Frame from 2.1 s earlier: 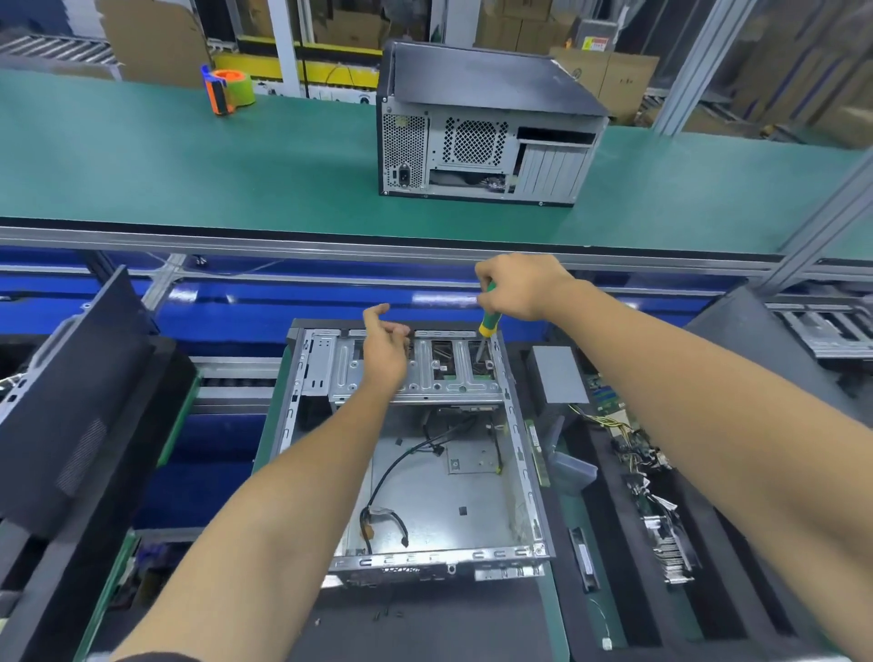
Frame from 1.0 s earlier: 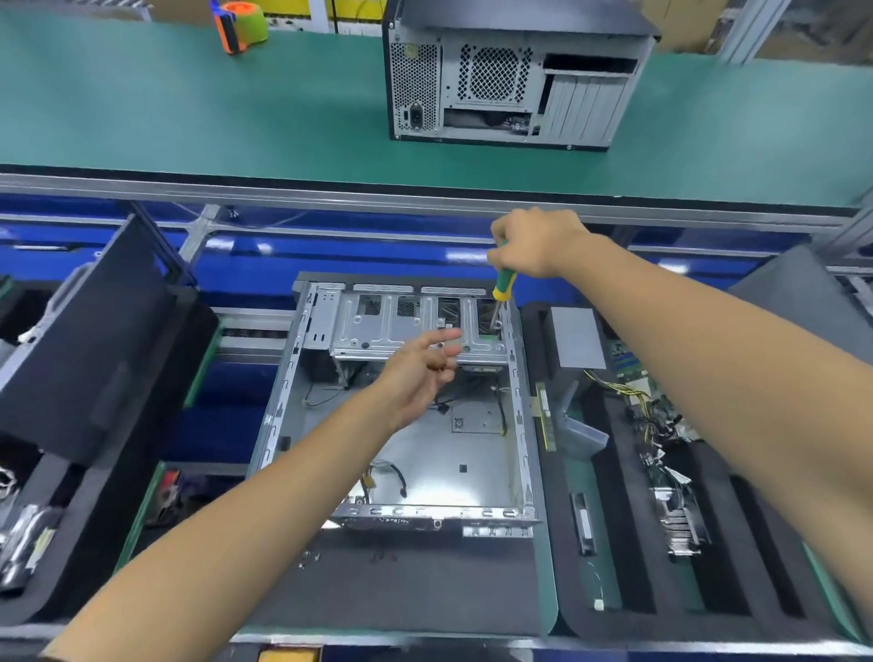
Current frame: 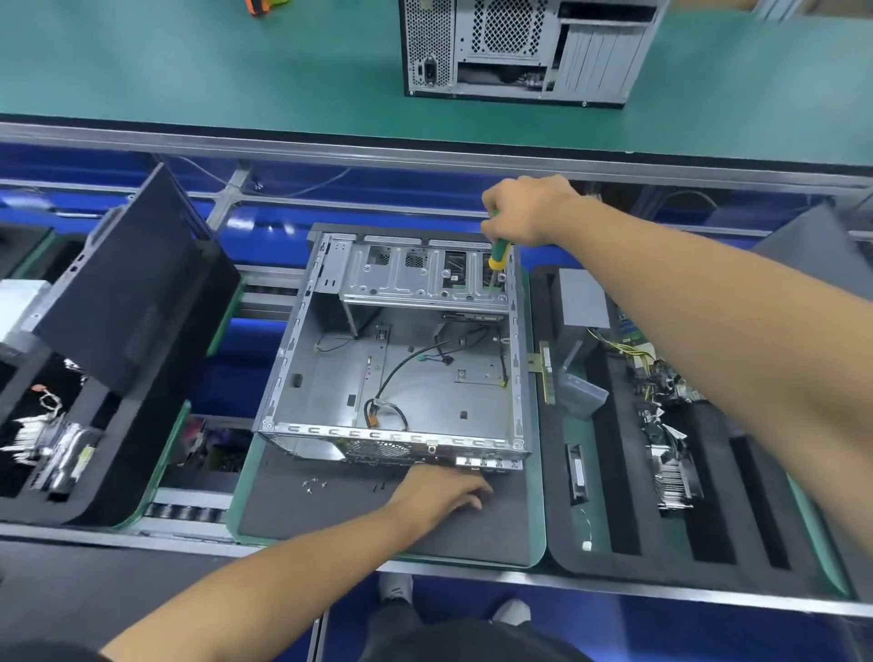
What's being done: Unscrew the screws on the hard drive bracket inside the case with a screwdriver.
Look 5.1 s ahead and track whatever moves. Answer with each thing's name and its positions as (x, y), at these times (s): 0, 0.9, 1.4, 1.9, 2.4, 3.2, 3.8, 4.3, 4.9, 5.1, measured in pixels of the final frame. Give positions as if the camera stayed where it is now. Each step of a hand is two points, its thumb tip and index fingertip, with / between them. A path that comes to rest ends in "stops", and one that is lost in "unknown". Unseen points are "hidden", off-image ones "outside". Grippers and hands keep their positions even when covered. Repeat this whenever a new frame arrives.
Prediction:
green and yellow screwdriver: (496, 261) (491, 257) (491, 251) (497, 245) (510, 228) (508, 232) (497, 240) (516, 237) stops
left hand: (472, 498)/(485, 486) (497, 432)/(491, 432) (484, 282)/(492, 281) (490, 285)/(487, 286) (503, 262)/(500, 261) (500, 267)/(497, 267) stops
right hand: (492, 226)/(504, 227) (479, 218)/(492, 223) (484, 222)/(492, 218) (490, 212)/(504, 209) (505, 189)/(519, 193) (503, 203)/(511, 200) (506, 224)/(488, 224) (531, 214)/(536, 211) (521, 221)/(514, 200) (524, 223)/(523, 208)

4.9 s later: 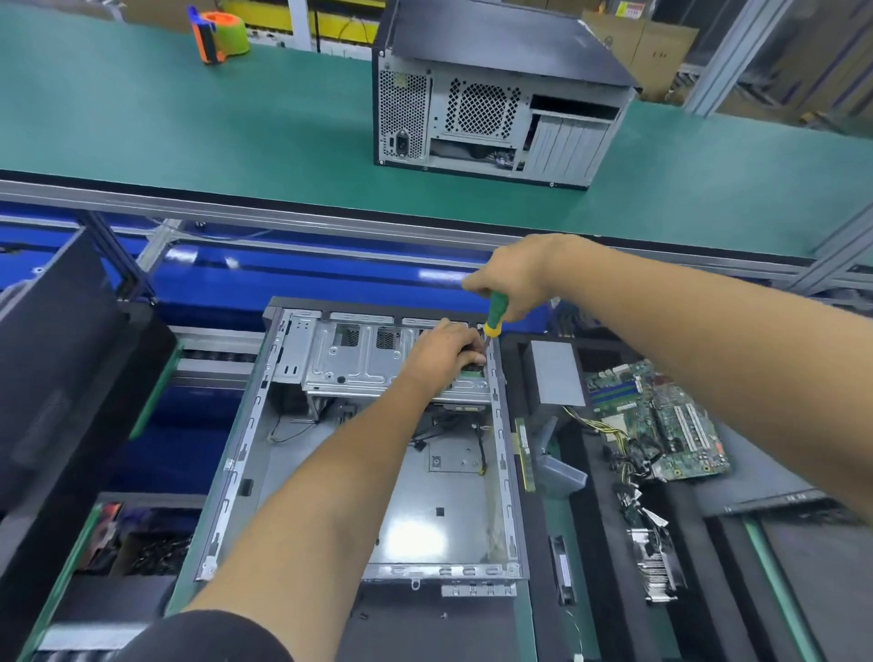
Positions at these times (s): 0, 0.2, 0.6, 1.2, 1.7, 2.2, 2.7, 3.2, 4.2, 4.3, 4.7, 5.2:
left hand: (483, 355)/(476, 352) (483, 356)/(476, 351) (479, 346)/(476, 350) (482, 349)/(476, 352) (483, 354)/(476, 354) (470, 333)/(471, 336) (456, 343)/(471, 334) (478, 338)/(482, 335) (477, 346)/(477, 346) (477, 347)/(478, 347) (476, 349)/(483, 352) (488, 351)/(479, 351)
right hand: (506, 313)/(500, 292) (509, 315)/(508, 299) (504, 311)/(516, 303) (503, 306)/(505, 292) (503, 318)/(499, 303) (507, 304)/(494, 298) (504, 289)/(496, 285) (498, 275)/(493, 272) (487, 282)/(505, 280) (486, 281)/(506, 284) (472, 304)/(474, 294) (481, 287)/(502, 284)

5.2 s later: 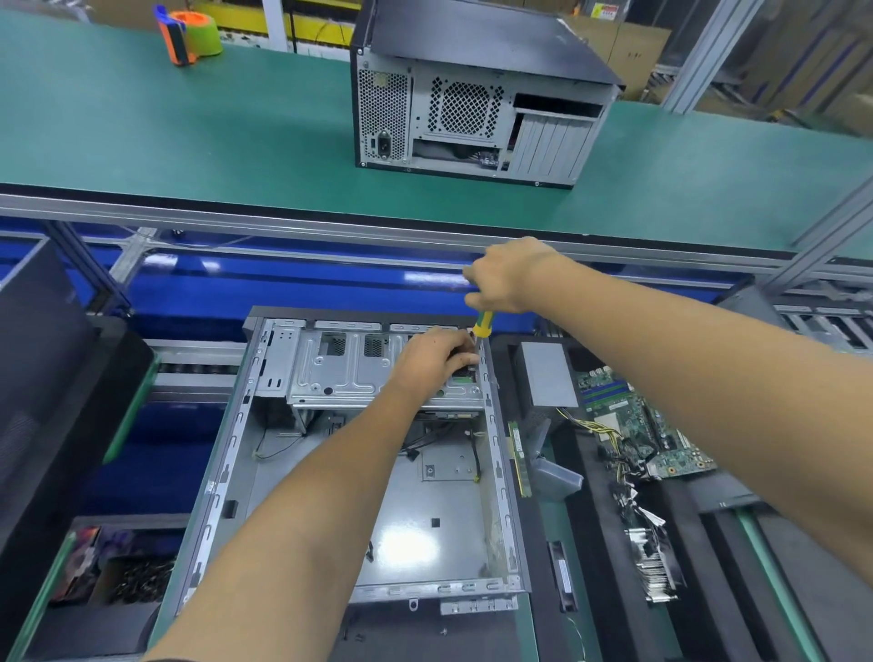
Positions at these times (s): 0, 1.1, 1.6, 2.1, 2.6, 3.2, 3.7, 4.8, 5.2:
right hand: (470, 290)/(491, 287) (485, 310)/(480, 303) (493, 279)/(505, 287) (484, 292)/(494, 300) (496, 310)/(486, 307) (477, 295)/(486, 298) (484, 302)/(477, 294) (488, 299)/(461, 290) (476, 313)/(463, 298)

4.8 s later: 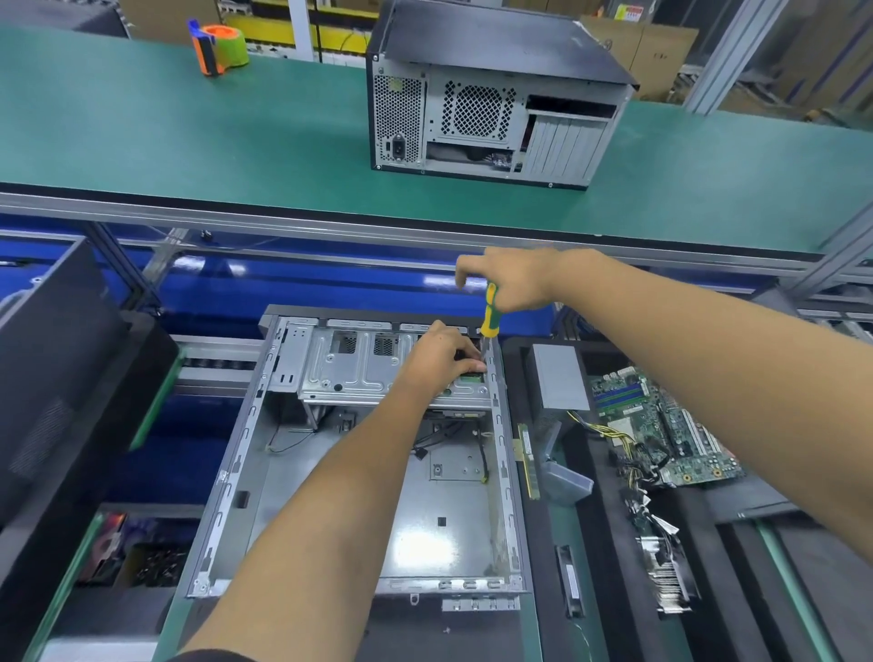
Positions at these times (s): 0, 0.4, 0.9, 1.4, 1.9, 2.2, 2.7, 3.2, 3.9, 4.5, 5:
green and yellow screwdriver: (490, 325) (490, 329) (493, 331) (488, 330) (492, 308) (503, 301) (503, 338) (501, 342) (505, 345) (502, 344) (495, 335)
left hand: (486, 366)/(477, 356) (485, 366)/(477, 358) (485, 367)/(477, 357) (485, 369)/(475, 359) (485, 367)/(477, 362) (478, 368)/(479, 364) (473, 353)/(476, 350) (479, 362)/(476, 359) (472, 368)/(476, 365) (473, 364)/(473, 358) (463, 342)/(469, 335)
right hand: (495, 298)/(468, 288) (482, 311)/(470, 296) (478, 294)/(486, 286) (483, 293)/(477, 290) (497, 286)/(488, 277) (516, 286)/(517, 273) (523, 361)/(531, 360) (523, 365)/(533, 362) (524, 366)/(535, 362) (521, 365)/(531, 361) (521, 337)/(524, 337)

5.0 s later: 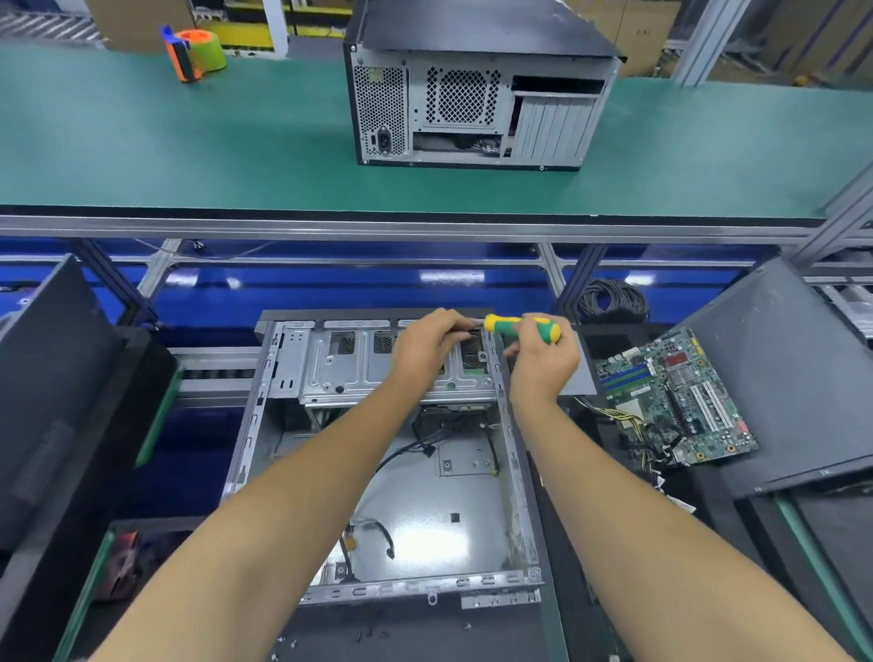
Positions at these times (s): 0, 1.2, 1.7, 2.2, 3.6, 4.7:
green and yellow screwdriver: (496, 324) (493, 303) (491, 309) (493, 311) (485, 313) (489, 317)
left hand: (464, 333)/(470, 325) (487, 340)/(481, 338) (488, 346)/(477, 344) (489, 347)/(478, 341) (486, 352)/(477, 350) (489, 355)/(476, 348)
right hand: (523, 324)/(526, 323) (485, 254)/(503, 265) (478, 263)/(498, 272) (480, 274)/(500, 276) (472, 279)/(495, 278) (477, 286)/(489, 279)

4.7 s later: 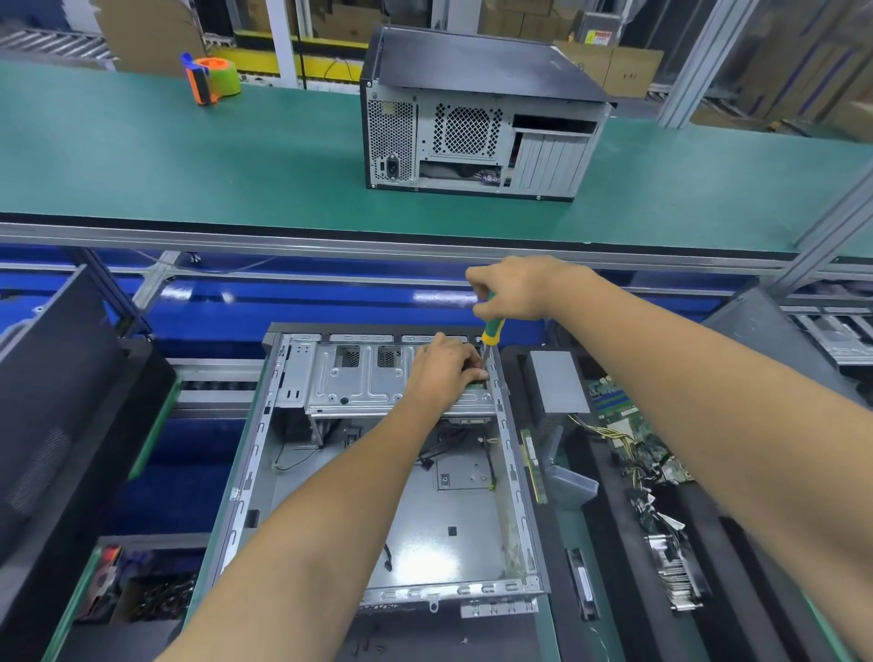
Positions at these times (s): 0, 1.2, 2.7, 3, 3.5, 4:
right hand: (481, 305)/(492, 299) (507, 308)/(489, 309) (484, 308)/(484, 305) (488, 301)/(487, 297) (499, 314)/(484, 302) (482, 297)/(490, 297)

